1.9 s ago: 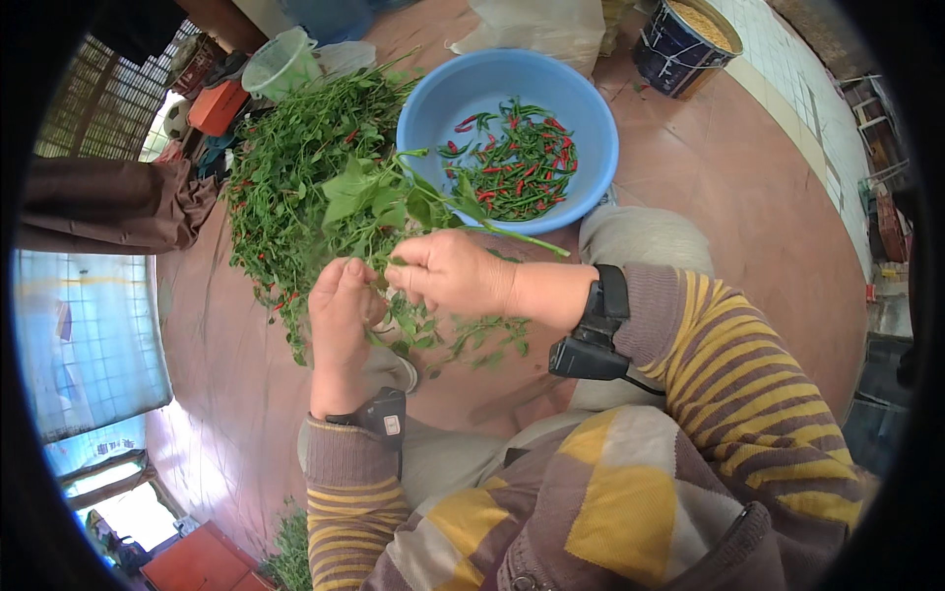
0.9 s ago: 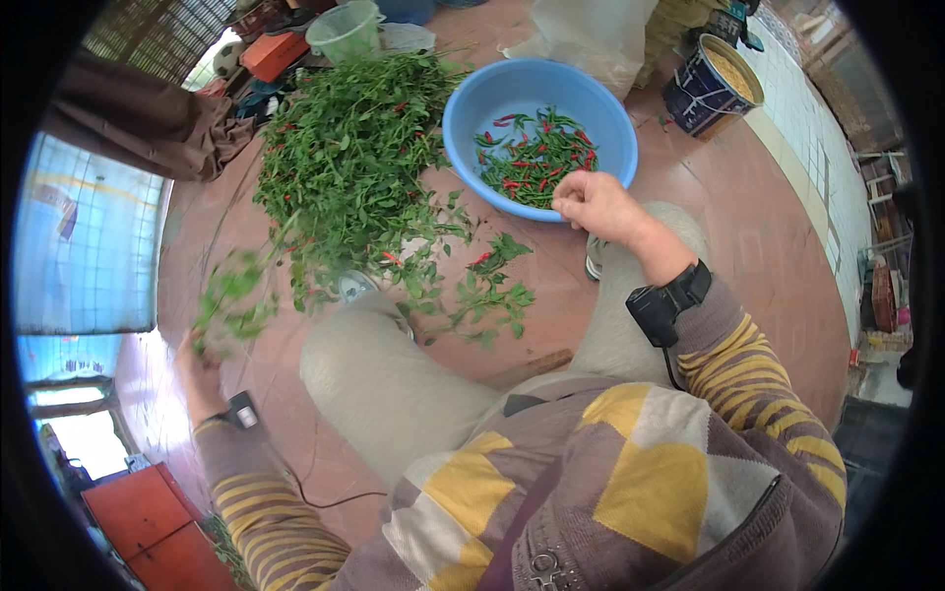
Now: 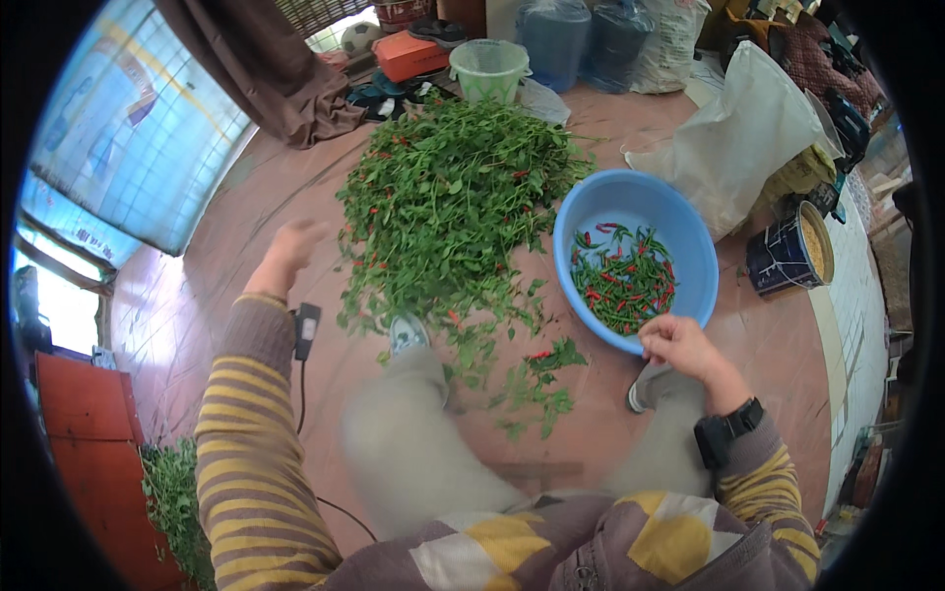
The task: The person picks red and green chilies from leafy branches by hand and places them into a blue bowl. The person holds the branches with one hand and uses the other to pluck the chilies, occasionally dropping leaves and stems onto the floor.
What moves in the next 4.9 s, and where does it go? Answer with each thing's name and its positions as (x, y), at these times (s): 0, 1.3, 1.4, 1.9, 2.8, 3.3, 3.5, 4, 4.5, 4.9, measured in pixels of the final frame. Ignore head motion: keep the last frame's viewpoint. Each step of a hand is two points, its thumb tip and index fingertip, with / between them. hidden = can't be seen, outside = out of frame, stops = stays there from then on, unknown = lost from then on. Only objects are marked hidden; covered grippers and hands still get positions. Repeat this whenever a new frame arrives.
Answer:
long-stemmed leafy chili branches: hidden (498, 214) (499, 245) (498, 259) (445, 221) (249, 148) (278, 187) (571, 329) (560, 286) (521, 263)
left hand: (326, 230)/(315, 225) (484, 284)/(489, 276) (493, 304)/(499, 292) (490, 334)/(499, 321) (393, 139)/(391, 142) (148, 72)/(177, 68) (126, 68)/(169, 53) (476, 148)/(524, 268) (571, 254)/(565, 248) (451, 185)/(471, 208)
right hand: (644, 341)/(640, 341) (614, 356)/(618, 343) (620, 358)/(624, 345) (534, 223)/(537, 233) (545, 246)/(538, 256) (515, 232)/(524, 221) (465, 258)/(526, 130) (552, 416)/(530, 284) (559, 309)/(570, 286) (653, 240)/(655, 223)

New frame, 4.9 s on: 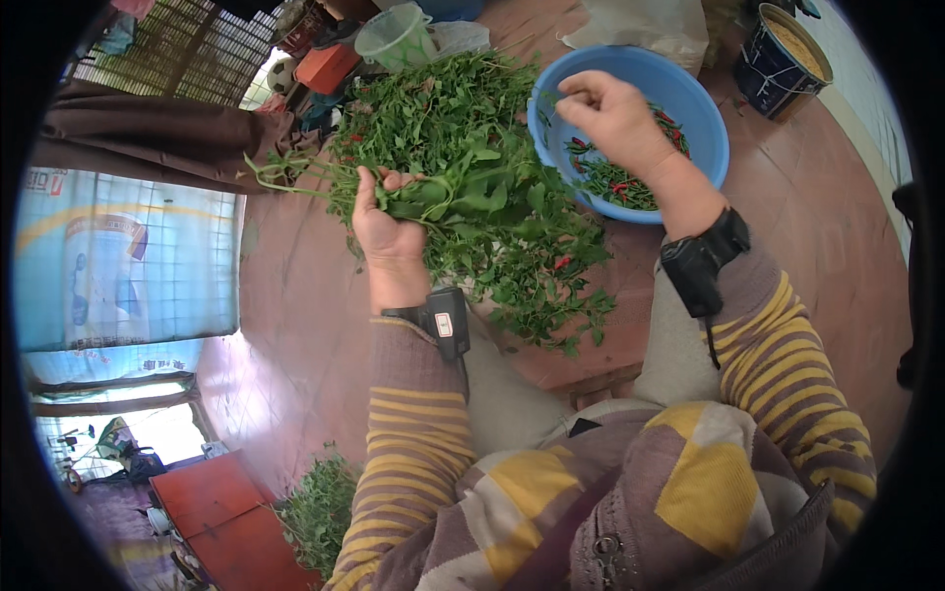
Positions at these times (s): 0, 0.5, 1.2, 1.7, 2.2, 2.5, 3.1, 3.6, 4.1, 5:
long-stemmed leafy chili branches: (450, 195) (414, 220) (415, 224) (419, 213) (412, 215) (426, 218) (463, 222) (484, 244) (454, 228) (462, 230)
left hand: (353, 168)/(377, 175) (281, 214)/(305, 223) (292, 219)/(316, 221) (297, 214)/(321, 221) (285, 221)/(312, 227) (301, 201)/(330, 216) (402, 159)/(431, 182) (399, 156)/(425, 205) (335, 174)/(371, 205) (360, 164)/(396, 195)
right hand: (557, 108)/(560, 90) (574, 94)/(572, 91) (500, 204)/(502, 200) (488, 223)/(493, 216) (551, 127)/(542, 133) (557, 94)/(541, 94) (466, 196)/(475, 197) (495, 184)/(491, 197) (516, 201)/(491, 193) (509, 240)/(504, 226)

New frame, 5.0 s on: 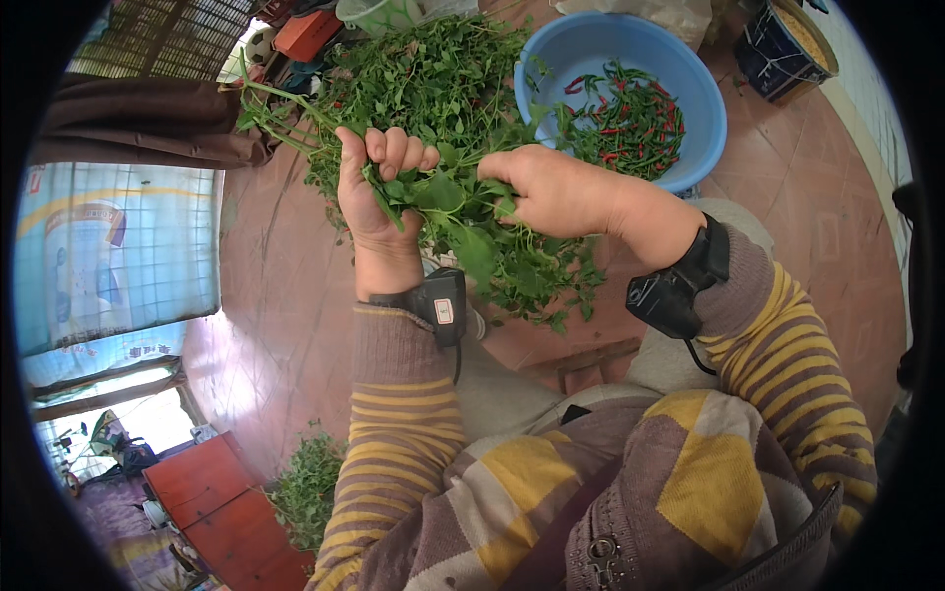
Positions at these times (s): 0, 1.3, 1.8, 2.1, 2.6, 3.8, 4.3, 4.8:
long-stemmed leafy chili branches: (446, 199) (442, 209) (432, 204) (440, 199) (459, 220) (434, 215) (430, 235) (421, 239)
left hand: (333, 128)/(373, 161) (285, 154)/(324, 189) (302, 139)/(342, 170) (309, 135)/(348, 170) (320, 134)/(358, 172) (297, 153)/(339, 188) (268, 199)/(322, 218) (248, 212)/(298, 225)
right hand: (498, 210)/(493, 194) (551, 82)/(544, 60) (490, 237)/(484, 227) (494, 145)/(501, 141) (571, 45)/(572, 48) (511, 171)/(488, 161) (511, 152)/(520, 151) (577, 64)/(586, 60)

